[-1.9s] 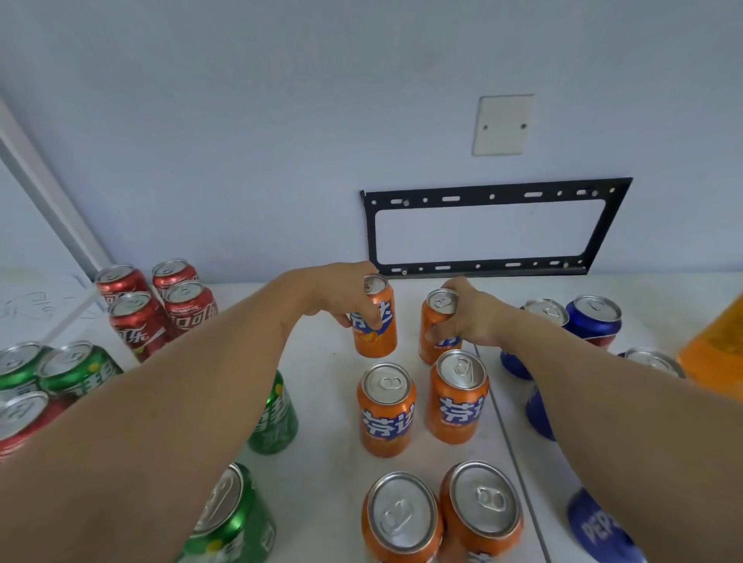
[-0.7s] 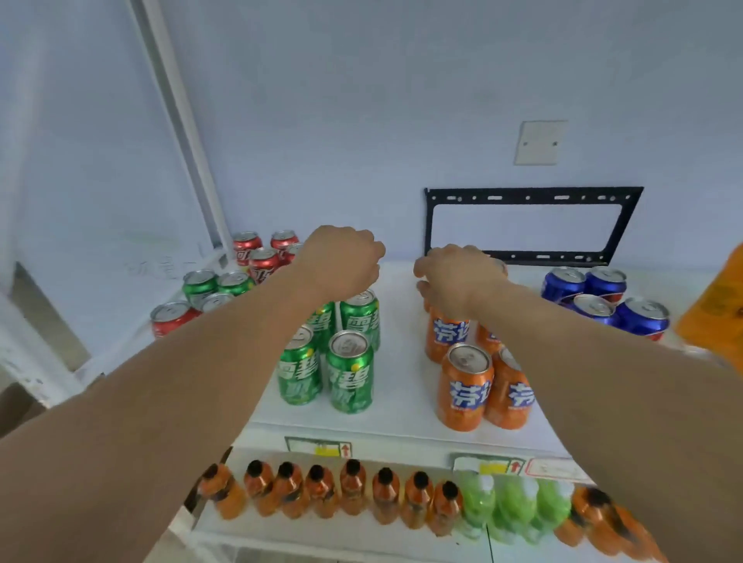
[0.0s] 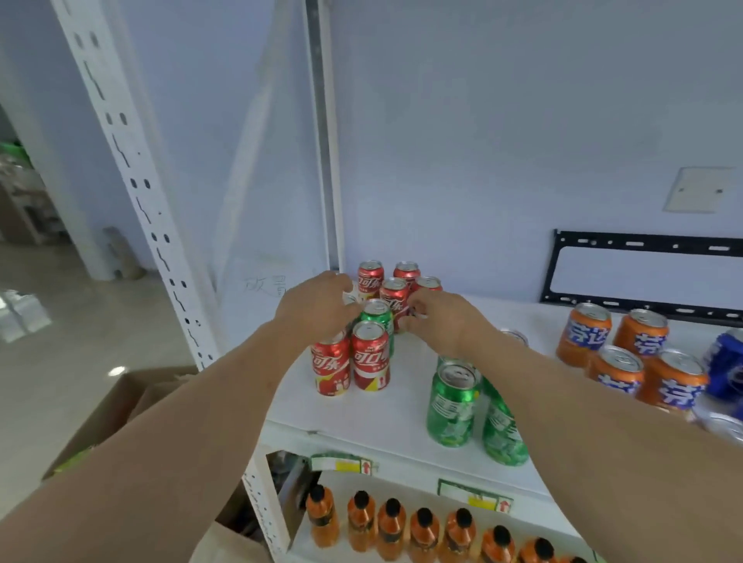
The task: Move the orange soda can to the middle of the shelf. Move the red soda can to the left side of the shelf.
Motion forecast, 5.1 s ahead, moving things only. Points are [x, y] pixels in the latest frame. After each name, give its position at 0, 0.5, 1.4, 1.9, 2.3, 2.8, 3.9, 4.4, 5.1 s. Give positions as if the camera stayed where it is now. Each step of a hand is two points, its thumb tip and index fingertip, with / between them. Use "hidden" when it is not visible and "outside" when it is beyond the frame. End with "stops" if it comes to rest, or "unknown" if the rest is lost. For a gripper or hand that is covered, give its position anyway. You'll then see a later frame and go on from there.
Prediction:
green Sprite can: [344, 313] [344, 313] [337, 304] [422, 264] [463, 296] [466, 309] [456, 314] stops
green Sprite can: [376, 317] [376, 317] [383, 300] [469, 267] [520, 281] [528, 286] [494, 313] [488, 315] [488, 315]
left hand: [361, 297]/[350, 284] [355, 291]/[345, 281] [354, 296]/[349, 291] [435, 249]/[433, 253] [478, 288]/[469, 280] [477, 316]/[470, 292] [461, 283]/[455, 279] [416, 262]/[416, 259] [341, 352]/[326, 320]
right hand: [399, 318]/[407, 308] [366, 290]/[384, 302] [371, 304]/[386, 288] [471, 252]/[478, 253] [519, 266]/[525, 266] [527, 278]/[533, 274] [487, 324]/[505, 299] [453, 257]/[465, 237] [348, 351]/[375, 324]

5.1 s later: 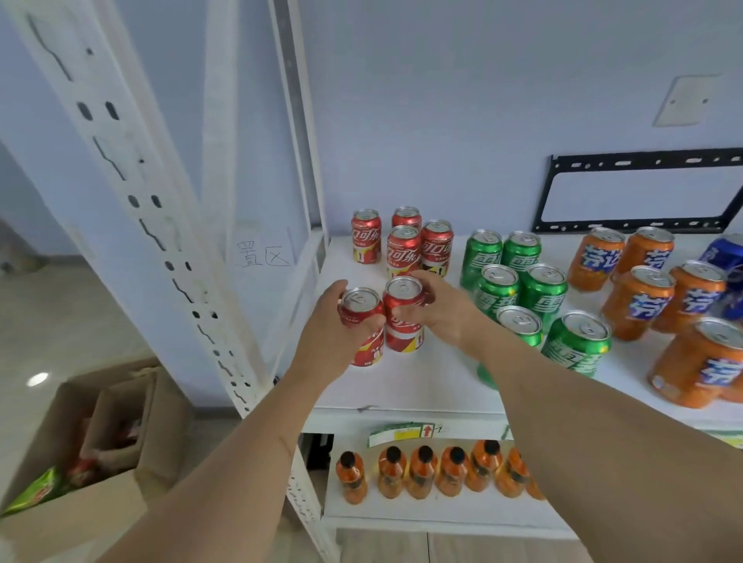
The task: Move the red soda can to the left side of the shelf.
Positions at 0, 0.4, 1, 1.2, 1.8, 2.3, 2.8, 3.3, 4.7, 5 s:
red Coca-Cola can: [362, 326] [354, 334] [333, 354] stops
red Coca-Cola can: [404, 313] [409, 330] [399, 352] [401, 353] [400, 360] stops
red Coca-Cola can: [403, 250] [403, 250] [403, 250] [403, 250] [403, 250] [403, 250] [404, 253] [359, 263] [348, 301] [348, 302]
red Coca-Cola can: [435, 247] [435, 247] [435, 247] [435, 247] [435, 247] [435, 247] [433, 249] [421, 251] [410, 289] [406, 296]
left hand: [380, 318]/[350, 285] [367, 334]/[350, 289] [338, 359]/[338, 319] [338, 360]/[341, 312] [372, 285]/[358, 258] [408, 241]/[387, 221] [420, 258]/[416, 239] [368, 259]/[365, 243] [370, 262]/[356, 252] [362, 247]/[357, 246]
right hand: [388, 316]/[403, 280] [394, 330]/[409, 290] [378, 351]/[404, 312] [378, 353]/[410, 315] [394, 282]/[416, 280] [433, 238]/[443, 208] [426, 247]/[433, 220] [414, 247]/[414, 227] [396, 293]/[408, 257] [388, 302]/[408, 264]

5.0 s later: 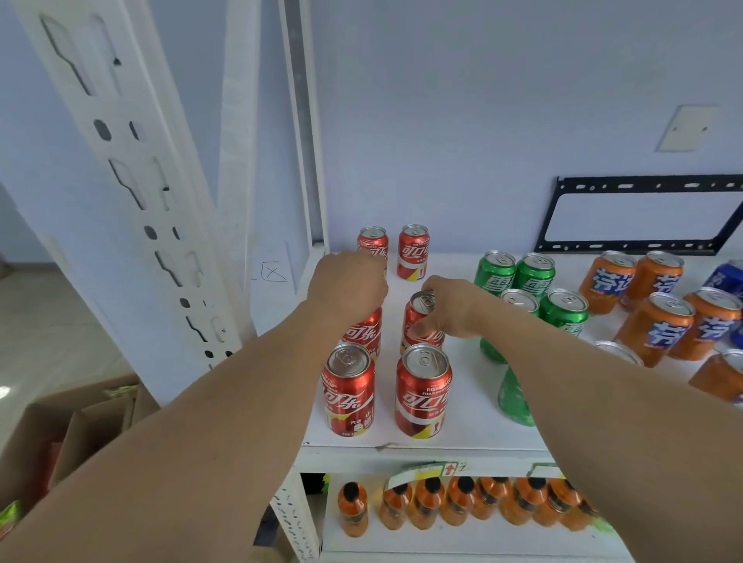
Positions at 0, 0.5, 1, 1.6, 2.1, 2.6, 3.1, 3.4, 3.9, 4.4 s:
red Coca-Cola can: [373, 245] [373, 245] [373, 245] [372, 256] [375, 273] [377, 288] [376, 284] [376, 283] [376, 281] [374, 275]
red Coca-Cola can: [412, 252] [412, 252] [412, 252] [415, 252] [439, 257] [447, 275] [420, 277] stops
left hand: [379, 271]/[372, 269] [379, 262]/[369, 263] [382, 240]/[358, 223] [386, 252]/[368, 236] [391, 272]/[379, 252] [394, 294]/[378, 261] [383, 259]/[362, 240] [389, 259]/[365, 250] [387, 280]/[369, 254] [382, 285]/[351, 289]
right hand: [407, 330]/[424, 288] [393, 302]/[420, 276] [415, 243]/[431, 217] [407, 252]/[419, 234] [432, 257]/[438, 232] [438, 275]/[449, 245] [410, 284]/[422, 255] [405, 278]/[424, 247] [409, 284]/[426, 255] [406, 324]/[418, 290]

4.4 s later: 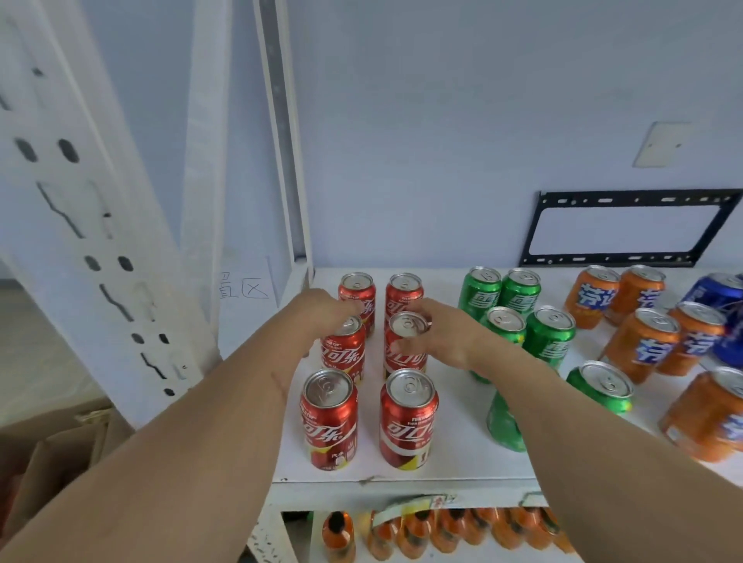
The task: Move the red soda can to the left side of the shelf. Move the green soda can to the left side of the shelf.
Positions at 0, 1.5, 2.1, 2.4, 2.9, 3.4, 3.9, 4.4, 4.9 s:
red Coca-Cola can: [329, 419] [358, 411] [361, 412] [362, 412] [373, 425] stops
red Coca-Cola can: [407, 418] [430, 406] [428, 409] [431, 410] [436, 416] stops
red Coca-Cola can: [344, 347] [355, 334] stops
left hand: [364, 304]/[333, 308] [385, 392]/[361, 369] [398, 426]/[345, 374] [390, 429]/[353, 378] [379, 382]/[345, 348] [491, 275]/[465, 251] [499, 290]/[480, 249] [493, 297]/[474, 261] [504, 284]/[478, 261]
right hand: [390, 346]/[403, 308] [409, 445]/[442, 394] [406, 448]/[440, 397] [404, 450]/[438, 397] [429, 457]/[477, 369] [548, 284]/[542, 263] [512, 284]/[519, 261] [510, 293]/[516, 267] [526, 284]/[536, 260]

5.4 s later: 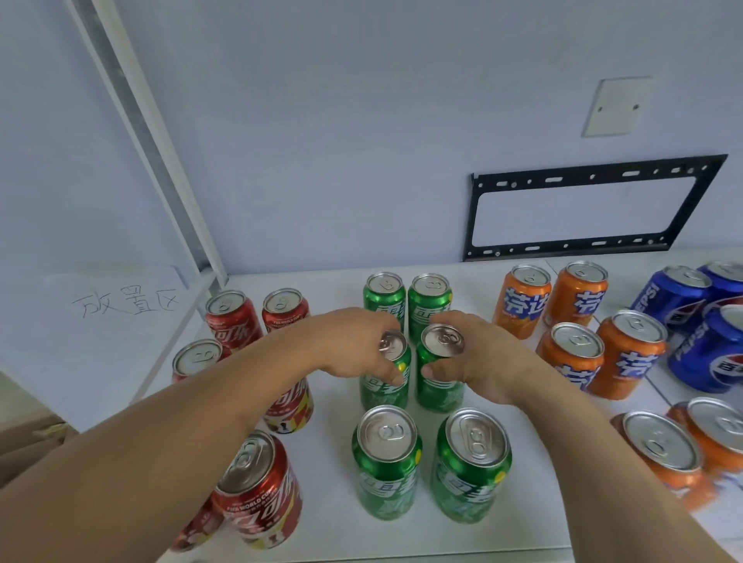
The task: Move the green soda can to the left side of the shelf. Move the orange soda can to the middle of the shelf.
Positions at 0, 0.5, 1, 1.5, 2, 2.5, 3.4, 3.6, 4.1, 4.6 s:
orange Fanta can: [626, 353] [626, 353] [626, 353] [626, 353] [626, 353] [626, 353] [626, 353] [626, 353] [632, 359] [644, 357]
green Sprite can: [470, 464] [471, 463] [467, 449] [470, 449] [475, 464] stops
left hand: [405, 381]/[399, 333] [443, 459]/[407, 371] [438, 481]/[373, 405] [411, 501]/[378, 430] [424, 495]/[352, 406] [592, 335]/[555, 292] [546, 301]/[516, 258] [567, 294]/[526, 270] [602, 368]/[575, 322] outside/[673, 409]
right hand: [419, 366]/[431, 309] [456, 523]/[461, 416] [433, 520]/[484, 413] [436, 517]/[477, 439] [457, 524]/[528, 415] [640, 333]/[643, 300] [561, 295]/[573, 258] [601, 294]/[604, 272] [623, 362]/[611, 304] [728, 464]/[697, 397]

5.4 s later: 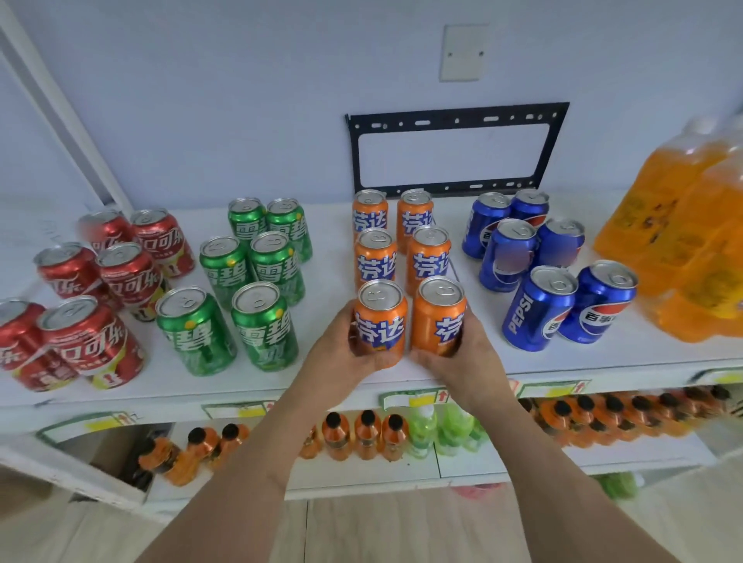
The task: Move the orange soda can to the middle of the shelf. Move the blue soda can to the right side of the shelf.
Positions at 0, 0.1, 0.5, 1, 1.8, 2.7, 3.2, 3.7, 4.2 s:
blue Pepsi can: [485, 223] [485, 223] [485, 223] [485, 223] [489, 215] [488, 207] stops
blue Pepsi can: [507, 254] [507, 254] [507, 254] [507, 254] [507, 254] [518, 252] [532, 242] stops
left hand: [395, 359]/[377, 308] [397, 362]/[374, 314] [393, 378]/[366, 326] [432, 279]/[429, 231] [509, 208]/[488, 184] [542, 251]/[528, 216] [552, 234]/[528, 195] [574, 304]/[547, 253] [564, 322]/[544, 270]
right hand: [408, 354]/[441, 305] [411, 354]/[439, 309] [406, 364]/[445, 312] [463, 270]/[478, 236] [518, 208]/[525, 191] [557, 244]/[553, 213] [575, 229]/[579, 210] [588, 313]/[611, 252] [576, 336]/[590, 293]

